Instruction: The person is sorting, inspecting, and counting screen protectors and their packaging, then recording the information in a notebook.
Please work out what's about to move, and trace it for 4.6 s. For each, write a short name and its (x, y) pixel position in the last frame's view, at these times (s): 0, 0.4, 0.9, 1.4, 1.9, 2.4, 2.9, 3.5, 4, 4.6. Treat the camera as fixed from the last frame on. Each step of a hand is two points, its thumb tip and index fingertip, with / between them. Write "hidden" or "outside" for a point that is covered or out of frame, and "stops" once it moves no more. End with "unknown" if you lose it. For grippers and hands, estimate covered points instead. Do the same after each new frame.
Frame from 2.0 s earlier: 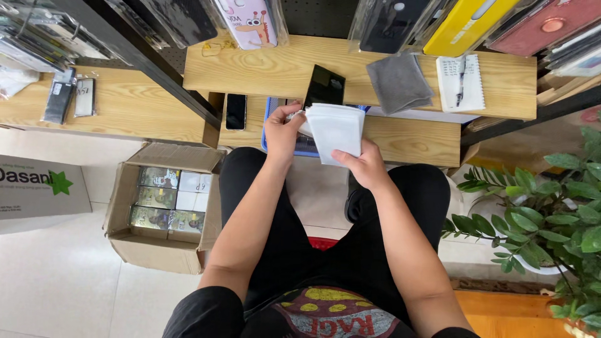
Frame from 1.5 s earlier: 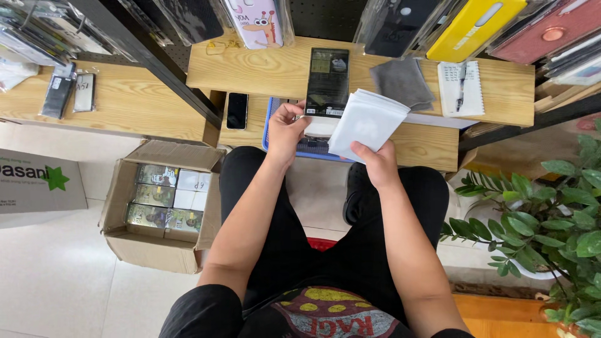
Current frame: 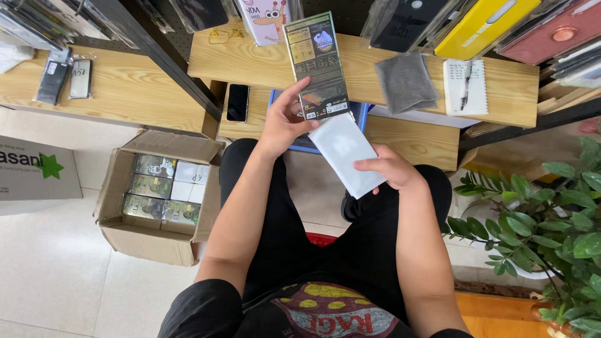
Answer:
dark printed screen protector box: (316, 66) (317, 67) (322, 71) (329, 84) (326, 107) (320, 111) (320, 107) (326, 110) stops
stack of white screen protector sleeves: (348, 155) (350, 154) (352, 148) (346, 131) (372, 135) hidden hidden hidden hidden hidden
left hand: (320, 126)/(305, 79) (323, 128)/(309, 81) (323, 136)/(318, 88) (335, 127)/(309, 72) (337, 125)/(329, 115) (333, 125)/(330, 118) (321, 114)/(325, 117) (328, 119)/(331, 120) stops
right hand: (352, 166)/(353, 162) (355, 164)/(355, 160) (356, 159)/(357, 154) (362, 135)/(361, 132) (380, 121)/(383, 114) (356, 133)/(367, 107) (353, 142)/(377, 112) (347, 146)/(381, 112) (341, 157)/(378, 118) (363, 136)/(362, 123)

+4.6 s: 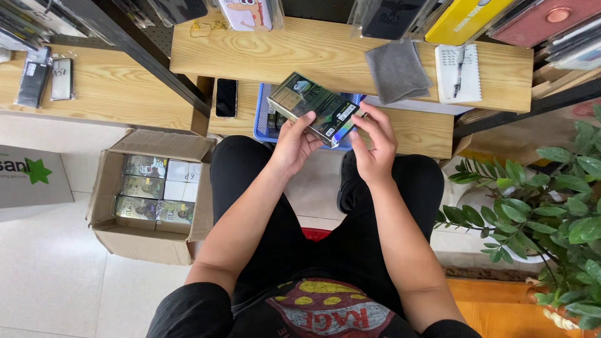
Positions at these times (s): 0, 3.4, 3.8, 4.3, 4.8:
dark printed screen protector box: (313, 109) (298, 67) (298, 62) (302, 53) (298, 48)
small white spiral notebook: (458, 73) (458, 73) (461, 73) (473, 94) (339, 114)
clear ballpoint pen: (459, 72) (459, 72) (462, 70) (486, 92) (347, 121)
left hand: (314, 113)/(317, 118) (317, 100)/(286, 76) (315, 103)/(287, 74) (319, 94)/(286, 65) (317, 101)/(354, 94)
right hand: (353, 132)/(352, 117) (497, 226)/(496, 206) (437, 118)/(450, 79) (477, 122)/(478, 110) (347, 146)/(348, 136)

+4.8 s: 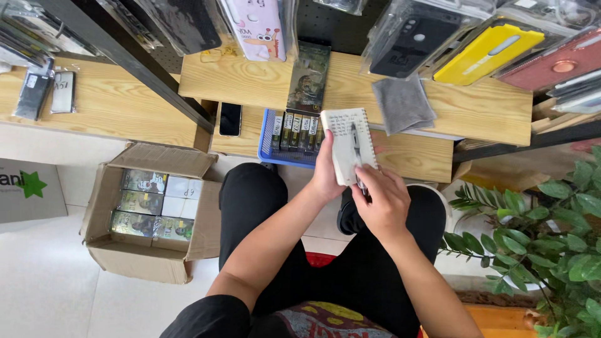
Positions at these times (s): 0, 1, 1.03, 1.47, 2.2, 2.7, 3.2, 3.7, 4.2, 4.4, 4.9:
small white spiral notebook: (349, 146) (360, 137) (360, 137) (349, 149) (350, 150) (348, 148) (354, 153) (359, 154) stops
clear ballpoint pen: (358, 153) (438, 97) (436, 95) (426, 120) (422, 126) (387, 150) (384, 161) (382, 171) stops
left hand: (327, 130)/(363, 124) (330, 129)/(382, 128) (330, 129)/(382, 129) (321, 140)/(368, 136) (322, 142)/(366, 136) (319, 128)/(359, 130) (323, 137)/(357, 144) (330, 135)/(363, 149) stops
right hand: (357, 178)/(358, 168) (480, 100)/(458, 86) (483, 100)/(454, 85) (477, 110)/(436, 131) (467, 110)/(426, 121) (441, 148)/(373, 136) (361, 157)/(365, 151) (350, 158)/(357, 164) (351, 156)/(357, 165) stops

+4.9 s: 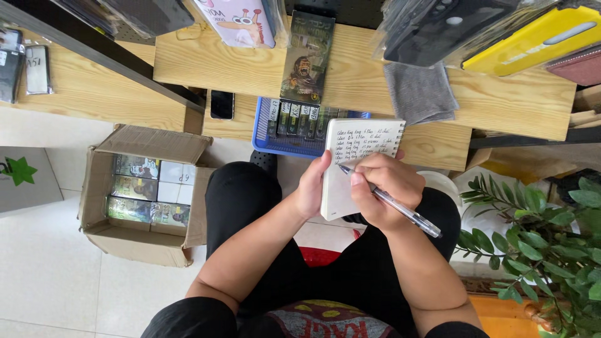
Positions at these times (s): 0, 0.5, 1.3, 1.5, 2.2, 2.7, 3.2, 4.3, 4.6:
left hand: (326, 137)/(369, 156) (326, 141)/(370, 156) (321, 139)/(367, 153) (319, 138)/(364, 149) (318, 139)/(368, 144) stops

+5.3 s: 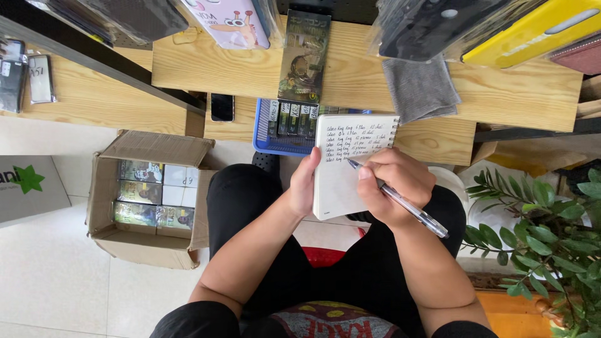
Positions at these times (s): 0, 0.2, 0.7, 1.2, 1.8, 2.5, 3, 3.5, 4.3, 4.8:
clear ballpoint pen: (397, 198) (398, 197) (400, 198) (433, 186) (431, 202) (402, 197) (401, 199) (404, 198) (409, 198) (410, 198)
right hand: (361, 164)/(368, 179) (362, 163)/(370, 179) (362, 162)/(374, 181) (391, 164)/(402, 184) (388, 172)/(398, 192) (366, 168)/(374, 179) (367, 169)/(376, 184) (369, 165)/(378, 183) (373, 164)/(382, 181) (374, 163)/(384, 181)

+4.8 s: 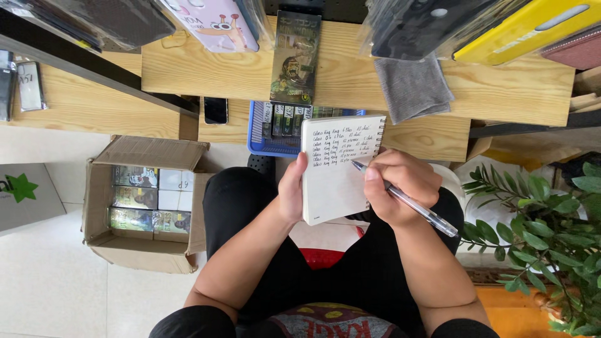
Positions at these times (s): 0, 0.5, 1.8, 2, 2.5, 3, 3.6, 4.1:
clear ballpoint pen: (405, 198) (405, 197) (411, 198) (409, 194) (410, 188) (409, 186) (415, 184) (416, 183)
left hand: (302, 145)/(349, 142) (302, 146)/(347, 141) (301, 147)/(351, 139) (301, 146)/(354, 137) (301, 142)/(354, 131) stops
right hand: (367, 164)/(378, 182) (369, 162)/(378, 181) (376, 160)/(385, 180) (374, 160)/(384, 179) (376, 152)/(387, 175) (378, 151)/(388, 175) (381, 150)/(389, 174) (383, 149)/(390, 172)

